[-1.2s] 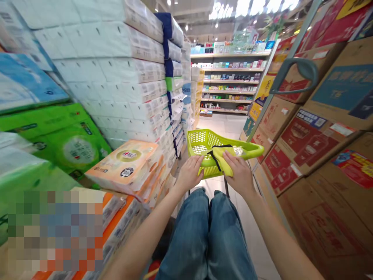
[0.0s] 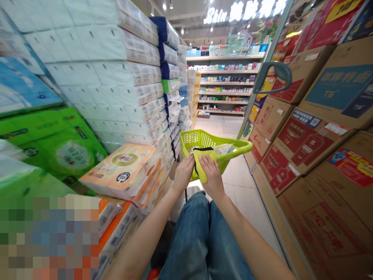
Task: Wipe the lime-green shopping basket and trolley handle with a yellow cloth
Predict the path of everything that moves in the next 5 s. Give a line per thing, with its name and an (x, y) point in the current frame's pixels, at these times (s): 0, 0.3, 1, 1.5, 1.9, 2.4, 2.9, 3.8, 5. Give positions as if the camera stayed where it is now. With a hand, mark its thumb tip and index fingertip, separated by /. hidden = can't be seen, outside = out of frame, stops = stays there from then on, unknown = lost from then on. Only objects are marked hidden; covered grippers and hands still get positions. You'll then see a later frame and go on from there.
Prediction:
yellow cloth with black trim: (205, 163) (222, 159) (213, 161) (188, 168) (214, 159) (201, 165) (188, 167) (211, 157) (195, 166)
lime-green shopping basket trolley: (207, 152) (205, 152) (197, 154) (195, 152) (195, 155) (195, 154) (195, 152) stops
left hand: (193, 166)/(198, 157) (190, 168)/(197, 159) (181, 173)/(188, 163) (177, 172)/(182, 162) (176, 173)/(182, 160) (176, 175)/(179, 159) (178, 178)/(178, 160) stops
right hand: (204, 174)/(197, 158) (223, 168)/(217, 153) (215, 170)/(210, 156) (188, 178)/(181, 162) (213, 171)/(208, 155) (204, 175)/(197, 162) (190, 177)/(182, 163) (211, 168)/(207, 151) (198, 177)/(191, 162)

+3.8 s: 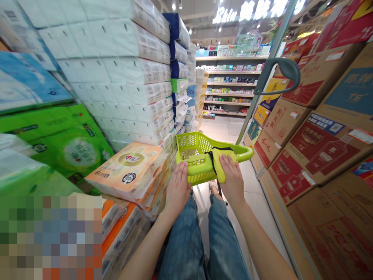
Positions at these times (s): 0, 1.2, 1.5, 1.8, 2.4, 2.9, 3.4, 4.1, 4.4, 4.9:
yellow cloth with black trim: (223, 162) (205, 171) (221, 164) (196, 173) (200, 171) (220, 164) (201, 173) (197, 172) (221, 164) (206, 170)
right hand: (222, 173)/(219, 155) (209, 183)/(201, 166) (220, 177)/(217, 157) (195, 188)/(189, 168) (199, 185)/(195, 165) (219, 179)/(217, 159) (202, 186)/(195, 168) (199, 186)/(190, 167) (220, 177)/(218, 157) (209, 184)/(201, 165)

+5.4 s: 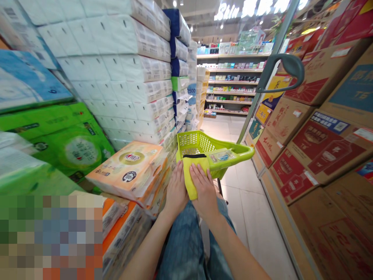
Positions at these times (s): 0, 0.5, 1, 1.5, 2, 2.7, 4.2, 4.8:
yellow cloth with black trim: (195, 173) (222, 163) (211, 168) (195, 172) (213, 167) (216, 166) (204, 170) (220, 162)
right hand: (194, 187)/(188, 168) (219, 177)/(217, 157) (214, 182)/(208, 163) (195, 187)/(189, 167) (209, 182)/(208, 161) (213, 181)/(211, 160) (203, 183)/(198, 164) (218, 177)/(216, 157)

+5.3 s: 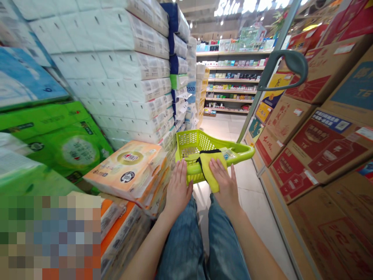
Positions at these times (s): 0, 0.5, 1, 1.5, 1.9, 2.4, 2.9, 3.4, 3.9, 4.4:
yellow cloth with black trim: (212, 167) (196, 173) (200, 171) (223, 163) (197, 173) (208, 168) (221, 164) (205, 170) (195, 173) (211, 167)
right hand: (215, 180)/(209, 162) (197, 188)/(189, 169) (201, 184)/(195, 165) (222, 178)/(219, 159) (197, 188)/(189, 169) (206, 182)/(201, 163) (220, 178)/(217, 158) (208, 183)/(199, 165) (194, 187)/(188, 168) (208, 180)/(204, 162)

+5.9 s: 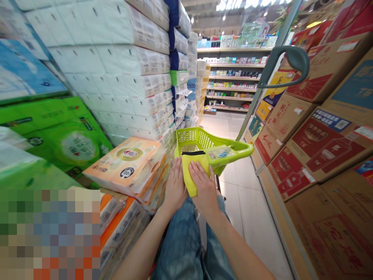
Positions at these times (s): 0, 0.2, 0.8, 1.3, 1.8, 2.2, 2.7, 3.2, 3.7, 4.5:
yellow cloth with black trim: (195, 170) (199, 171) (195, 168) (210, 166) (215, 165) (194, 169) (215, 163) (213, 164) (196, 169) (201, 169)
right hand: (193, 183)/(187, 165) (200, 182)/(194, 166) (193, 182)/(187, 165) (207, 178)/(204, 159) (216, 178)/(211, 160) (193, 183)/(187, 166) (212, 176)/(208, 158) (215, 176)/(209, 158) (195, 183)/(188, 165) (203, 181)/(195, 164)

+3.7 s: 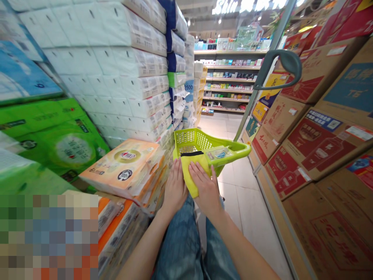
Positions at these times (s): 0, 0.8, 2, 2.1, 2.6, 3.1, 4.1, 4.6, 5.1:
yellow cloth with black trim: (195, 170) (200, 169) (194, 171) (195, 170) (204, 168) (217, 161) (196, 170) (215, 164) (210, 167)
right hand: (194, 184)/(187, 167) (202, 182)/(194, 165) (195, 185)/(187, 166) (196, 185)/(188, 166) (202, 181)/(197, 161) (217, 177)/(214, 156) (196, 184)/(190, 165) (213, 178)/(211, 158) (212, 179)/(205, 161)

